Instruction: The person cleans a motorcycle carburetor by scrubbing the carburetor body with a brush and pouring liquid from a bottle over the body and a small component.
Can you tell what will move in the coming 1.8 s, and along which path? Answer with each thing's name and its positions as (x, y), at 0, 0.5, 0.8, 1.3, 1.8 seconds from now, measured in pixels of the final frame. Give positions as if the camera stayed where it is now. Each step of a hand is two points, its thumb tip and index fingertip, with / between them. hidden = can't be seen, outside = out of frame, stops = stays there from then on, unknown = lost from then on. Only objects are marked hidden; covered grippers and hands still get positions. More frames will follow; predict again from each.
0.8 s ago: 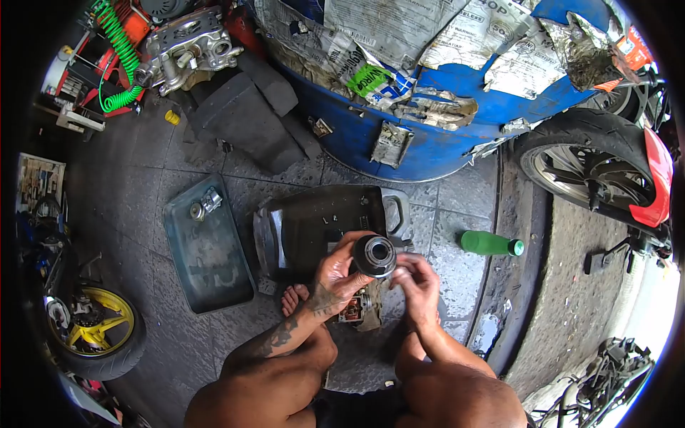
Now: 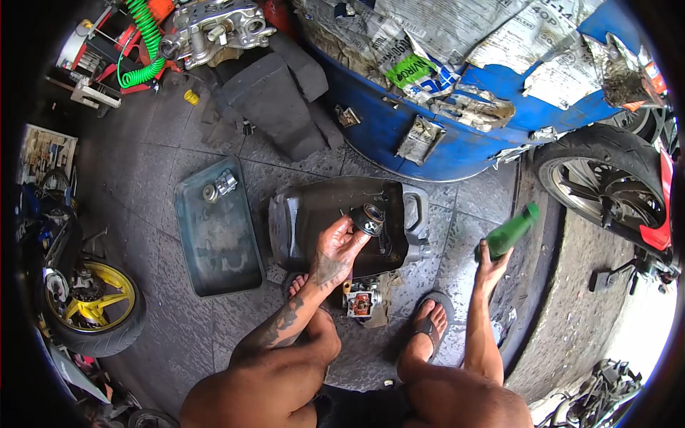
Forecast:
small black cylindrical carburetor component: (369, 219) (349, 217) stops
green plastic bottle: (507, 233) (436, 254) (433, 254) (437, 253) (438, 253)
left hand: (368, 232)/(368, 219) (354, 225)/(347, 210) (351, 227)/(345, 211) (352, 224)/(348, 216) (350, 227)/(351, 220)
right hand: (483, 241)/(503, 235) (456, 281)/(468, 248) stops

